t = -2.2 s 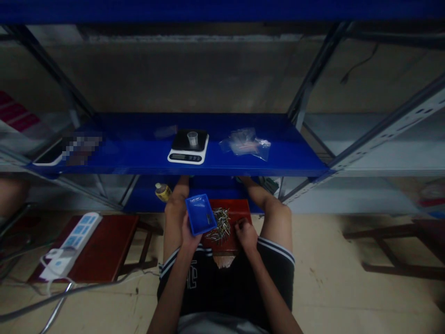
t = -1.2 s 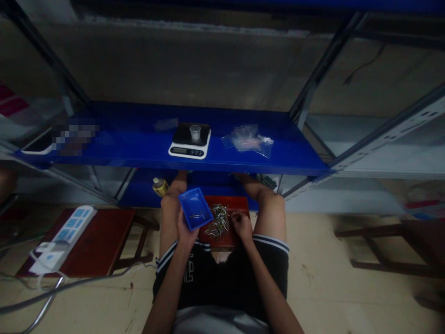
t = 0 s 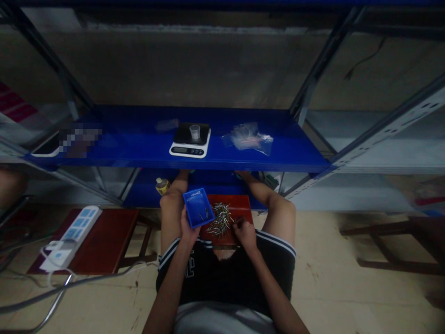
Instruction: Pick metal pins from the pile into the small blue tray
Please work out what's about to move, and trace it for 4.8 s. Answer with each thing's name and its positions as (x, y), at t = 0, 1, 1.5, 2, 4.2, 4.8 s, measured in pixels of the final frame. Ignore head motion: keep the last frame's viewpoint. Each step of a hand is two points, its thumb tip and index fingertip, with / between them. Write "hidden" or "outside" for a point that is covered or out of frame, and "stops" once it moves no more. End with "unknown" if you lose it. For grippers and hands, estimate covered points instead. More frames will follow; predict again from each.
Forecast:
small blue plastic tray: hidden (211, 214) (207, 213) (198, 208) (201, 210) (194, 207)
thin metal pin: (232, 221) (218, 213) (213, 217) hidden hidden hidden
right hand: (236, 224)/(237, 223) (220, 213)/(219, 213) (217, 216)/(217, 211) (237, 223)/(237, 221) (235, 219)/(234, 220) (234, 231)/(234, 230)

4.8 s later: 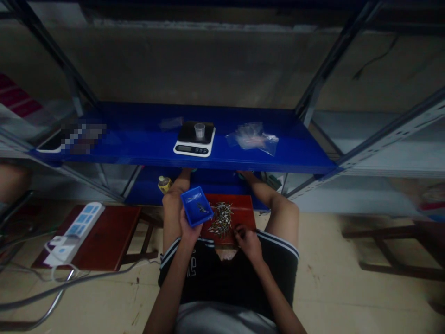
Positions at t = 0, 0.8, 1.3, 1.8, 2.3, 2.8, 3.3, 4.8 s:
small blue plastic tray: (197, 206) (202, 208) (199, 208) (200, 207) (200, 207) (204, 209) (209, 211) (203, 212)
thin metal pin: hidden (239, 225) (233, 214) hidden hidden hidden hidden hidden
thin metal pin: hidden hidden hidden hidden hidden (235, 226) (238, 218) hidden
left hand: (186, 204)/(196, 197) (193, 205)/(199, 201) (190, 204)/(201, 199) (190, 204)/(198, 198) (190, 205)/(197, 199) (194, 206)/(200, 200) (198, 206)/(203, 203) (191, 209)/(202, 202)
right hand: (237, 231)/(236, 230) (244, 228)/(242, 229) (234, 217)/(233, 217) (230, 234)/(232, 234) (235, 235)/(236, 233) (236, 232)/(236, 230) (238, 222)/(237, 222) (237, 232)/(235, 227)

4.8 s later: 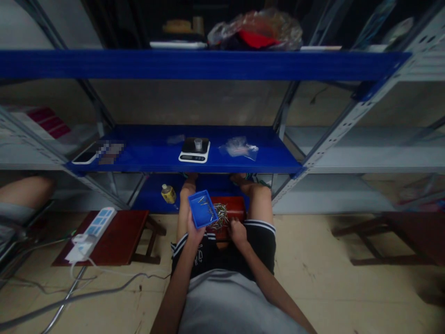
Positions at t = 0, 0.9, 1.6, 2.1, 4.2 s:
left hand: (192, 206)/(201, 201) (201, 209)/(209, 206) (191, 207)/(200, 202) (194, 206)/(199, 202) (198, 209)/(204, 208)
right hand: (231, 227)/(230, 223) (227, 211)/(225, 212) (230, 225)/(231, 222) (234, 221)/(233, 221) (229, 216)/(231, 216)

